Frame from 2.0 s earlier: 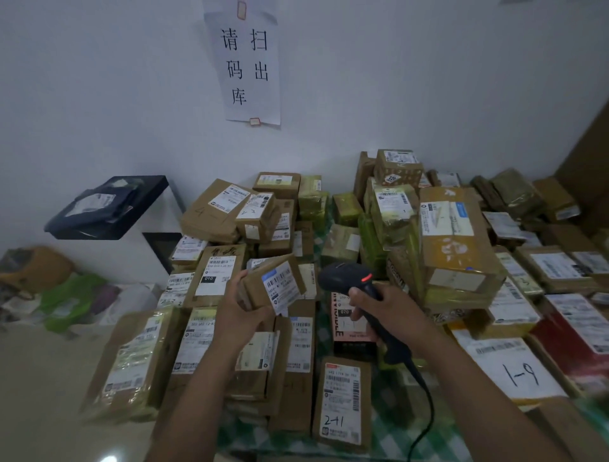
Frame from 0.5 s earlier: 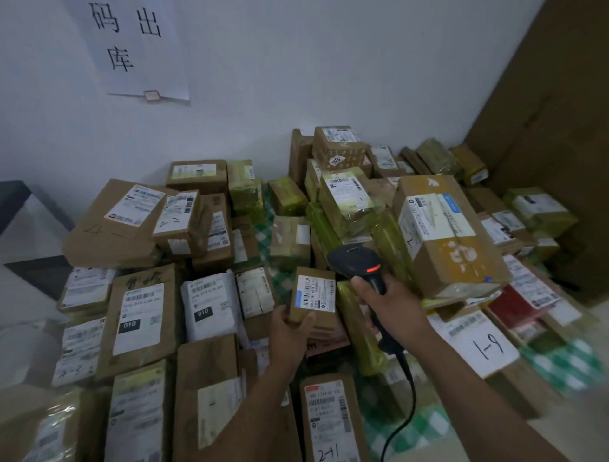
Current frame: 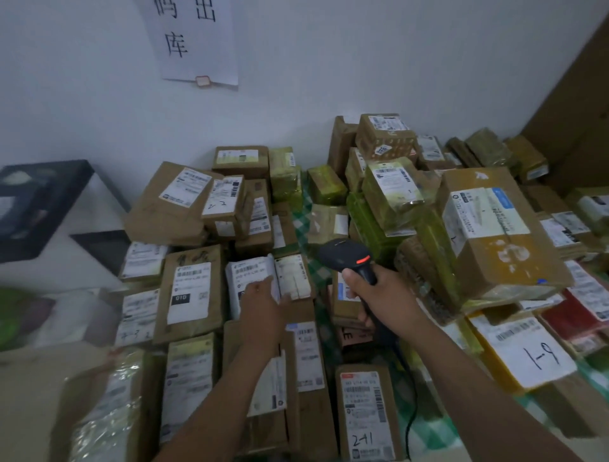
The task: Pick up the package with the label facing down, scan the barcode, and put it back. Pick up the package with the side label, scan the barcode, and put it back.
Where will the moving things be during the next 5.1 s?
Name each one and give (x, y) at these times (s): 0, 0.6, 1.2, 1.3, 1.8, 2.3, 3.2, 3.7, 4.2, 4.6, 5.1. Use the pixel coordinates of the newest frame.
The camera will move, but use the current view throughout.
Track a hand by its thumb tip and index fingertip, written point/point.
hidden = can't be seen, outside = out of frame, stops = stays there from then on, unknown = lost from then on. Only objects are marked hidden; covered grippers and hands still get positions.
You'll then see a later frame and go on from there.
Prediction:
black corded barcode scanner: (360, 269) (329, 298) (361, 291) (363, 296) (330, 345) (339, 344) (443, 354) (415, 365) (374, 384) (368, 361) (355, 372)
flat taped box with pale label: (259, 391) (267, 363) (313, 353) (276, 350) (232, 345) (241, 338) (381, 410) outside stops
cardboard box marked 5-2: (273, 437) (273, 437) (273, 437) (273, 437) (273, 437) (273, 437) (273, 437) (279, 436) (288, 416) (310, 414) (262, 403)
left hand: (286, 294)/(270, 280) (283, 315)/(237, 301) (275, 287)/(275, 286) (261, 273)/(248, 264) (251, 267)/(239, 249) (246, 265)/(233, 236) (353, 371)/(348, 354) (312, 375)/(283, 348) (314, 407)/(248, 370) (307, 381)/(271, 362) (230, 364)/(209, 323)
right hand: (344, 269)/(351, 287) (312, 297)/(317, 310) (345, 284)/(346, 306) (348, 297)/(348, 306) (323, 367)/(339, 363) (331, 365)/(339, 362) (430, 358)/(443, 378) (399, 369)/(414, 385) (356, 386)/(361, 397) (361, 361)/(345, 366) (348, 384)/(353, 388)

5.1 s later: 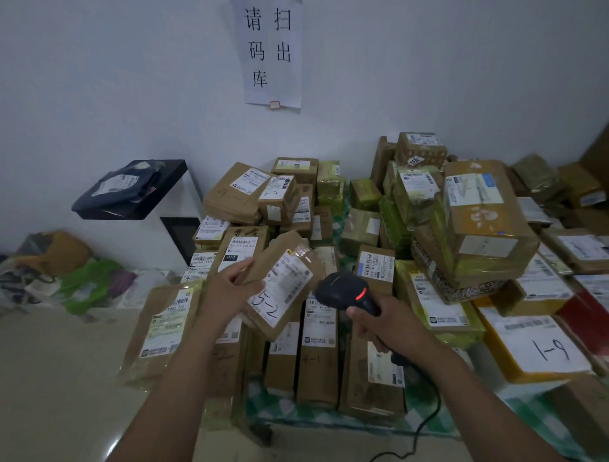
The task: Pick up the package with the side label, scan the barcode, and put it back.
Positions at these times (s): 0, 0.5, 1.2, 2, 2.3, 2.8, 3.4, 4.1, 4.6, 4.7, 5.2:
black corded barcode scanner: (354, 299) (353, 301) (406, 277) (397, 318) (394, 316) (395, 317) (368, 306) (391, 293) (391, 294) (392, 294) (440, 279)
cardboard box marked 5-2: (281, 284) (275, 286) (329, 291) (391, 357) stops
long cardboard box marked 4-1: (319, 345) (319, 345) (319, 345) (319, 345) (331, 325) (327, 327) (330, 333) (286, 307) (289, 306) (290, 305) (360, 302)
left hand: (264, 285)/(254, 257) (260, 282)/(248, 256) (299, 288)/(290, 270) (319, 344)/(309, 331) (342, 353)/(303, 326) (341, 348)/(295, 318) (324, 324)/(315, 311) (292, 325)/(247, 280) (294, 328)/(251, 284) (296, 330)/(253, 285) (346, 300)/(327, 280)
right hand: (347, 307)/(351, 310) (349, 312)/(348, 304) (396, 278)/(402, 305) (382, 318)/(387, 325) (381, 319)/(387, 329) (383, 318)/(388, 326) (356, 298)/(350, 312) (388, 276)/(371, 299) (388, 277)/(371, 315) (388, 276)/(375, 319) (432, 263)/(422, 293)

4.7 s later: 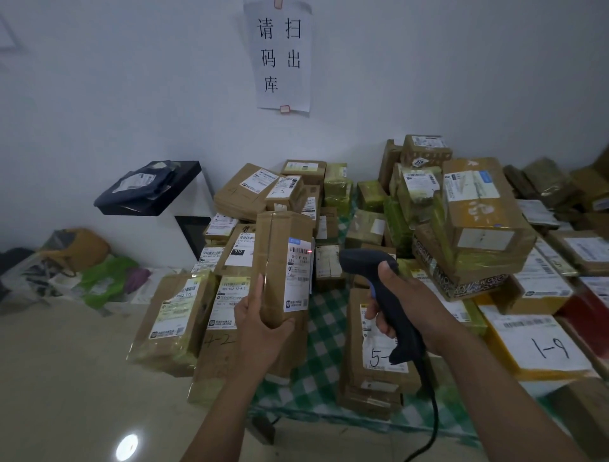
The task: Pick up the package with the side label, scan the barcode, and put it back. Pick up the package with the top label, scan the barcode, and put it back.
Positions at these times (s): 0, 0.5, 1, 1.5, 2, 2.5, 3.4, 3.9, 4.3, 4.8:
black corded barcode scanner: (383, 281) (431, 269) (418, 259) (379, 238) (390, 234) (399, 232) (310, 233) (289, 242) (294, 237) (370, 221)
long cardboard box marked 4-1: (285, 286) (352, 287) (387, 290) (379, 285) stops
small box with large creased label: (328, 264) (328, 264) (328, 264) (326, 248) (330, 255) (334, 236) (260, 223) (240, 221) (249, 222) (316, 233)
left hand: (294, 317)/(254, 273) (342, 289)/(325, 271) (382, 294)/(376, 288) (340, 258)/(327, 251) (356, 267)/(322, 249) (349, 249)/(319, 243) (247, 226)/(244, 209) (225, 218)/(222, 203) (235, 219)/(231, 204) (300, 233)/(294, 225)
right hand: (378, 263)/(367, 304) (423, 253)/(414, 283) (405, 248)/(404, 273) (365, 239)/(376, 258) (375, 228)/(378, 241) (383, 223)/(385, 242) (298, 225)/(297, 249) (278, 242)/(287, 266) (284, 236)/(294, 268) (365, 212)/(358, 234)

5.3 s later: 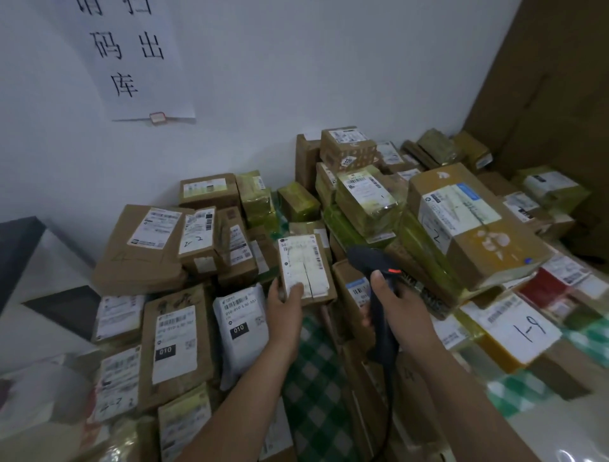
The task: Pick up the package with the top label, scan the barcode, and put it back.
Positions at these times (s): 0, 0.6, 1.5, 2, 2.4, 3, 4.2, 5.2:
black corded barcode scanner: (382, 281) (437, 283) (286, 240) (261, 224) (256, 219) (275, 282) (309, 314) (430, 414)
small box with large creased label: (305, 269) (345, 256) (370, 268) stops
small cardboard box marked 2-3: (203, 239) (203, 239) (200, 238) (209, 230) (229, 229) (200, 265) (216, 291) (330, 412)
left hand: (301, 284)/(284, 277) (345, 273)/(320, 263) (225, 266)/(221, 273) (223, 238)/(185, 228) (233, 248)/(208, 228) (176, 283)/(172, 268) (196, 312)/(192, 293) (338, 445)/(324, 424)
right hand: (372, 272)/(364, 306) (428, 272)/(417, 302) (271, 238)/(280, 272) (248, 224)/(257, 244) (248, 215)/(244, 225) (259, 287)/(269, 308) (294, 320)/(307, 350) (415, 417)/(421, 446)

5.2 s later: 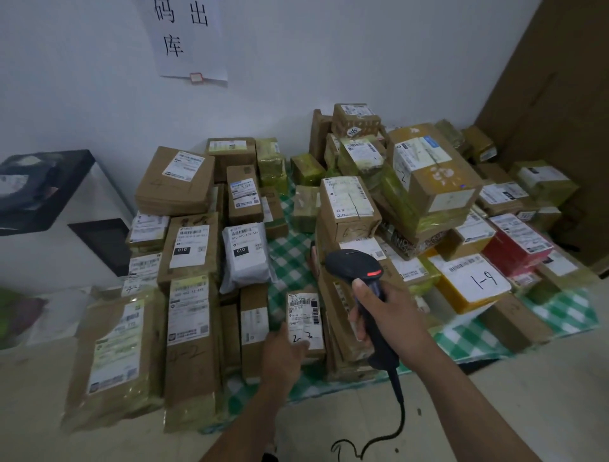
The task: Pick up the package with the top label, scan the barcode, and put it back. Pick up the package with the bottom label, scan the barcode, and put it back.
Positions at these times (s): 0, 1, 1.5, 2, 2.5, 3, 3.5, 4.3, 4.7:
black corded barcode scanner: (364, 282) (314, 248) (302, 252) (316, 287) (318, 286) (348, 222) (345, 216) (319, 246) (327, 260)
white plastic mailer bag: (246, 254) (257, 244) (254, 246) (194, 276) (209, 273) (266, 259) (292, 254) (290, 262) (290, 262)
long narrow cardboard box: (254, 329) (254, 329) (254, 329) (254, 329) (254, 329) (254, 329) (254, 329) (259, 321) (256, 301)
left hand: (305, 341)/(297, 328) (274, 264)/(239, 255) (247, 270)/(228, 250) (199, 305)/(171, 273) (211, 303)/(181, 269) (259, 268)/(242, 255) (292, 270)/(287, 270) (278, 306)/(239, 288) (273, 293)/(237, 273)
right hand: (353, 280)/(356, 305) (302, 244)/(304, 258) (288, 248)/(285, 260) (314, 267)/(301, 304) (316, 261)/(303, 301) (342, 213)/(331, 247) (338, 207)/(334, 232) (310, 242)/(311, 264) (316, 256)/(314, 272)

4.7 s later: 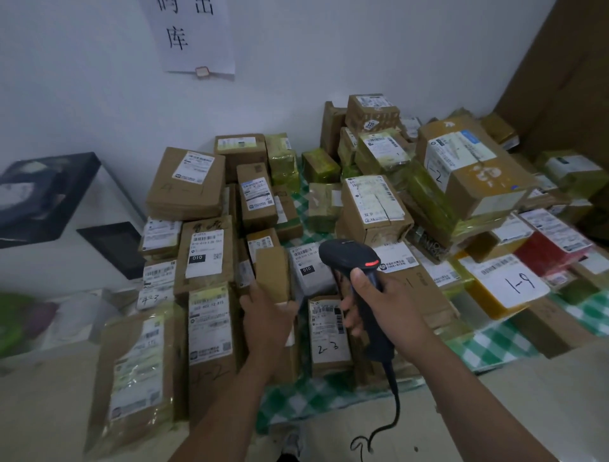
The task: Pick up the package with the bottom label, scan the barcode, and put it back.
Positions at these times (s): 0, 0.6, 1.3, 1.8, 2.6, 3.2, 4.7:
black corded barcode scanner: (362, 273) (345, 276) (314, 301) (322, 301) (292, 319) (374, 274) (320, 228)
long narrow cardboard box: (277, 310) (294, 319) (215, 307) (260, 313) (174, 298) (260, 291) (321, 298)
left hand: (296, 302)/(256, 281) (298, 343)/(275, 276) (202, 308)/(179, 261) (259, 341)/(239, 271) (153, 313)/(155, 260) (254, 297)/(243, 273) (289, 258)/(251, 238)
right hand: (351, 270)/(346, 285) (346, 265)/(322, 277) (306, 310)/(302, 314) (323, 291)/(298, 296) (293, 337)/(302, 336) (369, 276)/(366, 297) (309, 222)/(313, 244)

